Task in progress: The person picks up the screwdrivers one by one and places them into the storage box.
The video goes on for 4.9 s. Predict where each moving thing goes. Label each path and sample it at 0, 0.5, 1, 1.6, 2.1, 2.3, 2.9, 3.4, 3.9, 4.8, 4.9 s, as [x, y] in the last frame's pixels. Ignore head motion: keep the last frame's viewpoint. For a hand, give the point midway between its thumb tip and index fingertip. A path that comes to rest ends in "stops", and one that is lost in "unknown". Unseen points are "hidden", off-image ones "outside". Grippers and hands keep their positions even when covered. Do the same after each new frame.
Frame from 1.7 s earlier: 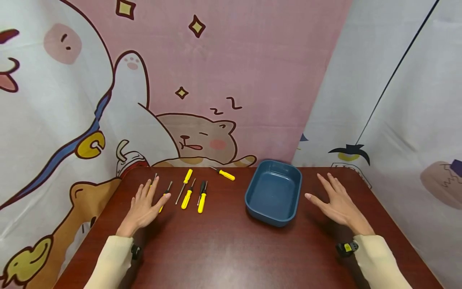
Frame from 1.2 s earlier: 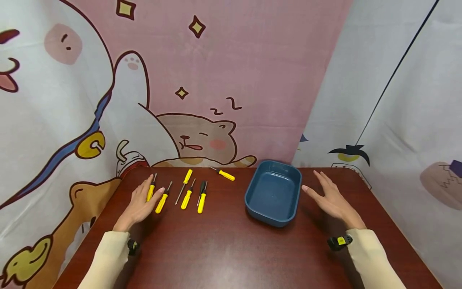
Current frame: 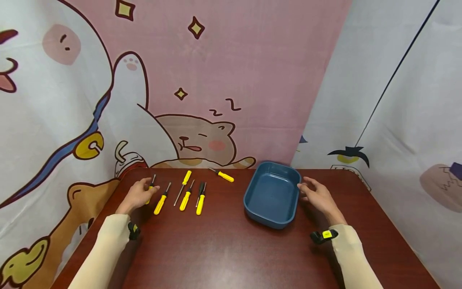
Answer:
yellow-handled screwdriver: [151, 188] [152, 188] [151, 188] [151, 189] [152, 188] [152, 187] [153, 185] [155, 183] [159, 182] [169, 177] [169, 177]
left hand: [159, 183] [156, 188] [154, 192] [154, 192] [154, 191] [154, 190] [155, 189] [158, 185] [163, 183] [172, 179] [173, 179]

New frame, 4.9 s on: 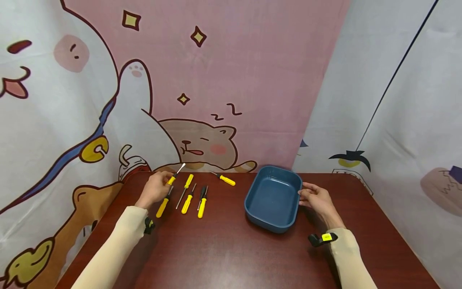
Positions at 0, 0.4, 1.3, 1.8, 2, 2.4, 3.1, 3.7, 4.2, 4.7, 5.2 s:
yellow-handled screwdriver: [172, 180] [177, 178] [190, 173] [199, 171] [204, 170] [212, 170] [224, 171] [237, 174] [246, 175] [256, 177] [264, 179]
left hand: [176, 181] [180, 180] [195, 173] [204, 172] [209, 171] [216, 170] [229, 172] [242, 176] [251, 177] [260, 178] [268, 180]

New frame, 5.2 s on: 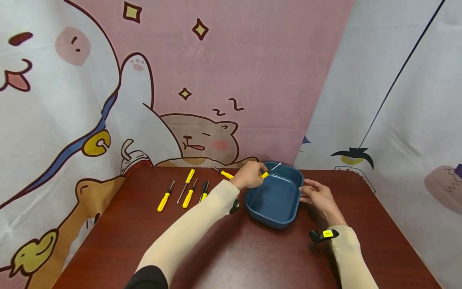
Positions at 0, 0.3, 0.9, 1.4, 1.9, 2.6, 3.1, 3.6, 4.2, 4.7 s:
yellow-handled screwdriver: [265, 175] [269, 178] [276, 183] [279, 186] [282, 189] [286, 194] [289, 196] [288, 200] stops
left hand: [269, 176] [273, 178] [280, 183] [283, 188] [284, 193] [291, 197] [295, 197] stops

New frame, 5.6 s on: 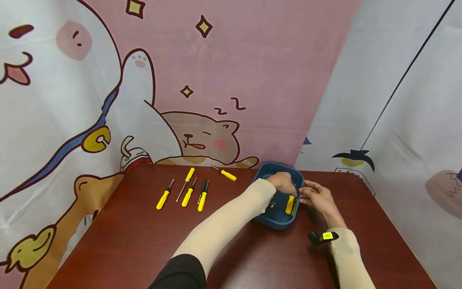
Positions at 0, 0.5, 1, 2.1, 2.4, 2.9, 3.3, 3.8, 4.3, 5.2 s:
left hand: [299, 190] [305, 184] [302, 179] [273, 168] [265, 167] [248, 167] unknown

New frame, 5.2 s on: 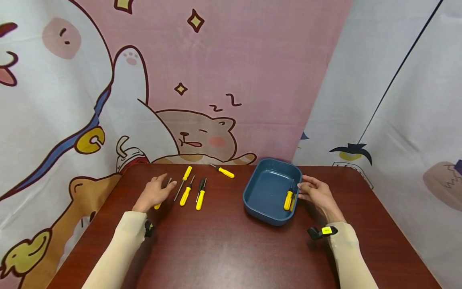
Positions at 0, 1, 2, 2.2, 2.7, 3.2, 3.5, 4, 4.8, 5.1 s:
yellow-handled screwdriver: [164, 189] [164, 193] [163, 193] [162, 192] [164, 190] [168, 189] [169, 187] [172, 187] [181, 184] [188, 182]
left hand: [175, 178] [169, 193] [167, 194] [167, 193] [169, 190] [173, 189] [174, 188] [177, 187] [187, 183] [193, 181]

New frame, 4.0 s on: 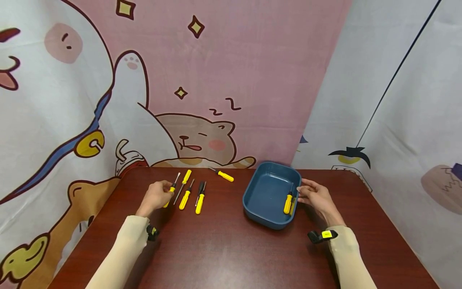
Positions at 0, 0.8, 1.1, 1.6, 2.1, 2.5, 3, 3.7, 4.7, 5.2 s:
yellow-handled screwdriver: [172, 190] [181, 187] [188, 185] [197, 184] [209, 183] [219, 182] [231, 181] [245, 180] [263, 178] [270, 178]
left hand: [177, 190] [186, 187] [193, 184] [203, 183] [215, 183] [226, 183] [237, 180] [252, 180] [270, 179] [276, 179]

